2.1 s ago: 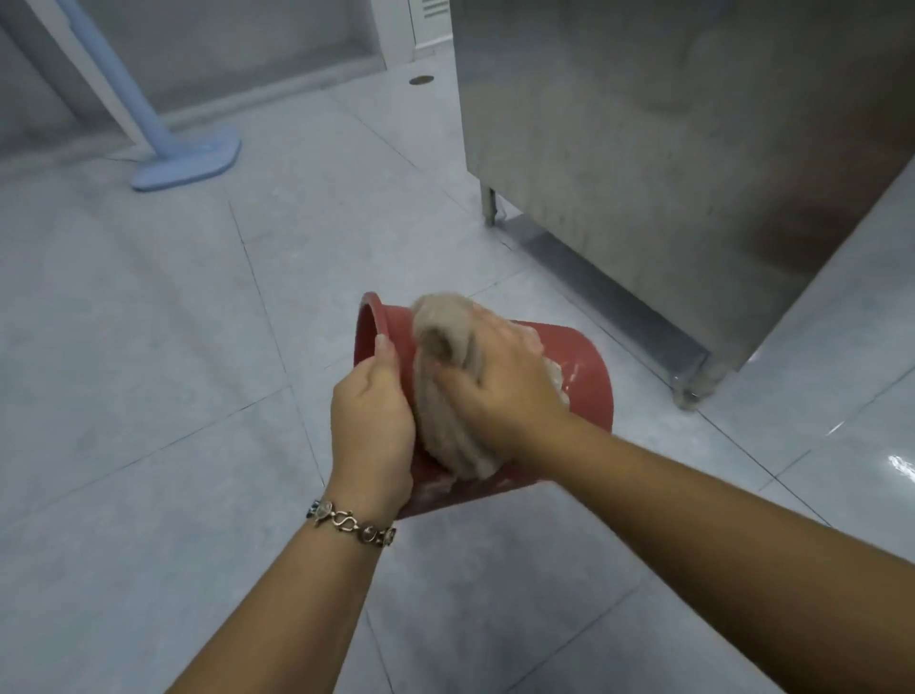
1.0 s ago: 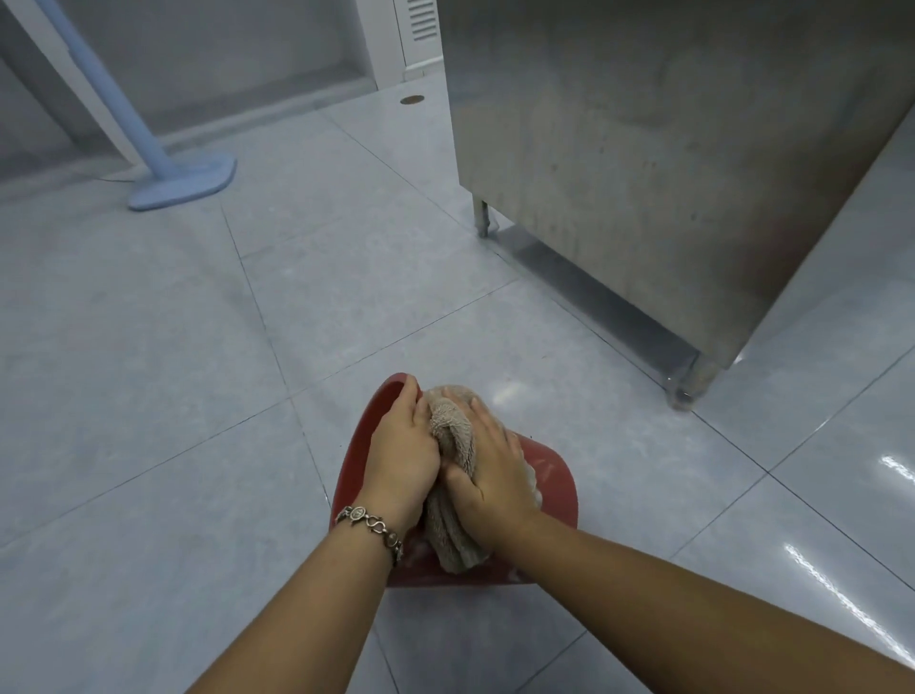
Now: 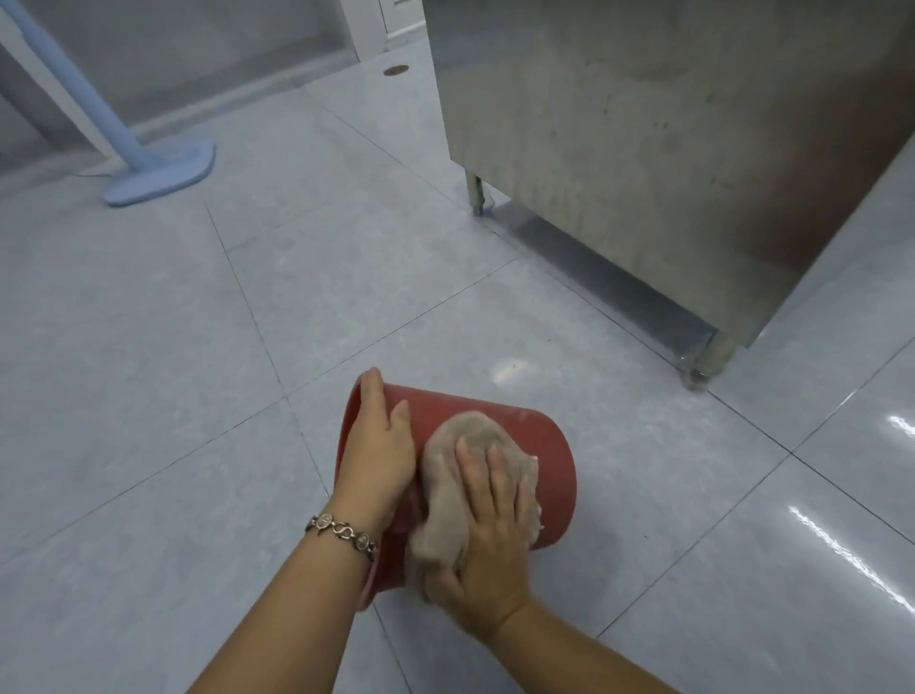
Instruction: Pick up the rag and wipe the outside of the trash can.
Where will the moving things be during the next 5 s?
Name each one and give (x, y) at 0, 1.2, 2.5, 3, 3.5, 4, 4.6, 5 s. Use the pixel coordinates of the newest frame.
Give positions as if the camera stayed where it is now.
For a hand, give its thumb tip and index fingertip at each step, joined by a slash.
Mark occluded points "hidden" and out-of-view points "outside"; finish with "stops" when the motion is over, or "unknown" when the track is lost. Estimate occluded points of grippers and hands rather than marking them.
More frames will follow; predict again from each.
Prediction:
red plastic trash can: (455, 479) (462, 470) (435, 427) (434, 427) (448, 444) (453, 452) (439, 457) (420, 471)
beige rag: (465, 494) (473, 489) (509, 400) (455, 455) (538, 439) (447, 412) (504, 462) (473, 440)
left hand: (404, 396)/(377, 355) (421, 396)/(400, 345) (442, 457)/(436, 396) (408, 396)/(400, 350) (410, 399)/(397, 352) (405, 399)/(395, 359) (424, 371)/(400, 345) (433, 420)/(403, 352)
right hand: (423, 519)/(450, 442) (432, 494)/(460, 420) (493, 354)/(482, 380) (424, 496)/(428, 415) (543, 402)/(547, 390) (434, 365)/(418, 373) (481, 474)/(486, 401) (467, 397)/(460, 375)

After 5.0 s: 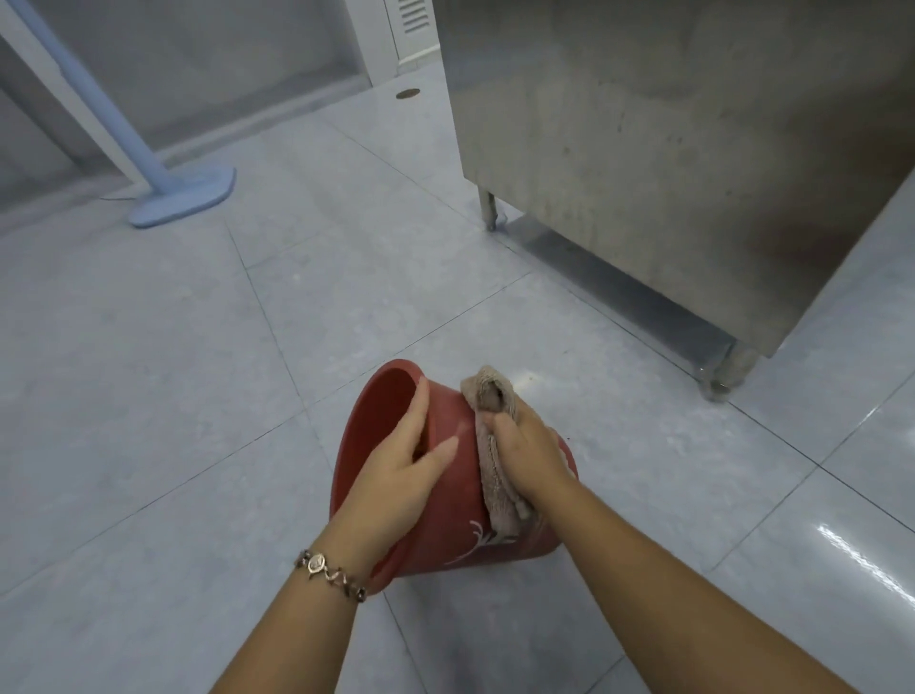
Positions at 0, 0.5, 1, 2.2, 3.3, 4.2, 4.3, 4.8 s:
red plastic trash can: (448, 479) (444, 458) (442, 456) (463, 495) (441, 444) (457, 436) (467, 434) (500, 485)
beige rag: (496, 451) (464, 458) (546, 461) (489, 460) (532, 442) (550, 433) (564, 458) (495, 481)
left hand: (460, 429)/(429, 362) (407, 394)/(407, 354) (436, 386)/(431, 347) (417, 390)/(416, 380) (418, 410)/(408, 361) (437, 396)/(432, 352) (460, 393)/(455, 347) (421, 391)/(414, 369)
right hand: (491, 407)/(482, 386) (416, 498)/(426, 419) (544, 427)/(532, 430) (462, 444)/(458, 388) (534, 411)/(533, 392) (544, 390)/(534, 397) (564, 426)/(564, 416) (457, 497)/(467, 413)

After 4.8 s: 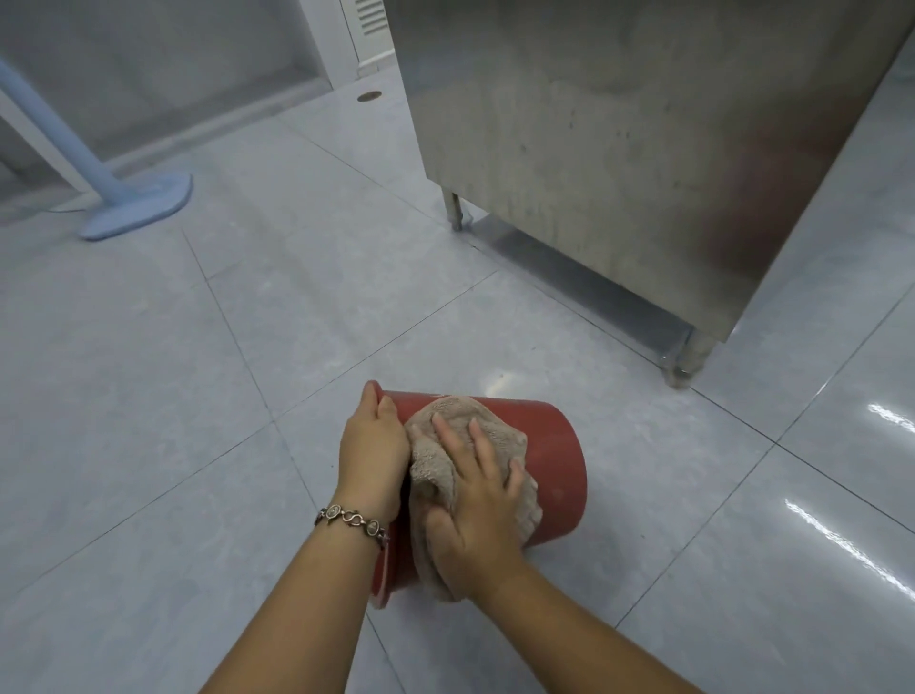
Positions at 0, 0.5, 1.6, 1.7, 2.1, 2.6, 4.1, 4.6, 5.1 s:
red plastic trash can: (469, 484) (475, 462) (424, 457) (431, 453) (421, 457) (402, 482) (431, 469) stops
beige rag: (460, 479) (486, 444) (521, 465) (485, 452) (522, 472) (468, 432) (592, 315) outside hidden
left hand: (385, 394)/(378, 372) (447, 465)/(387, 380) (430, 383)/(426, 344) (422, 376)/(415, 338) (411, 372)/(399, 338) (426, 411)/(410, 376) (539, 428)/(523, 430) outside unknown
right hand: (423, 498)/(429, 413) (457, 417)/(469, 374) (528, 424)/(526, 429) (456, 455)/(472, 397) (527, 441)/(521, 426) (464, 405)/(442, 416) (649, 290)/(602, 277) outside unknown

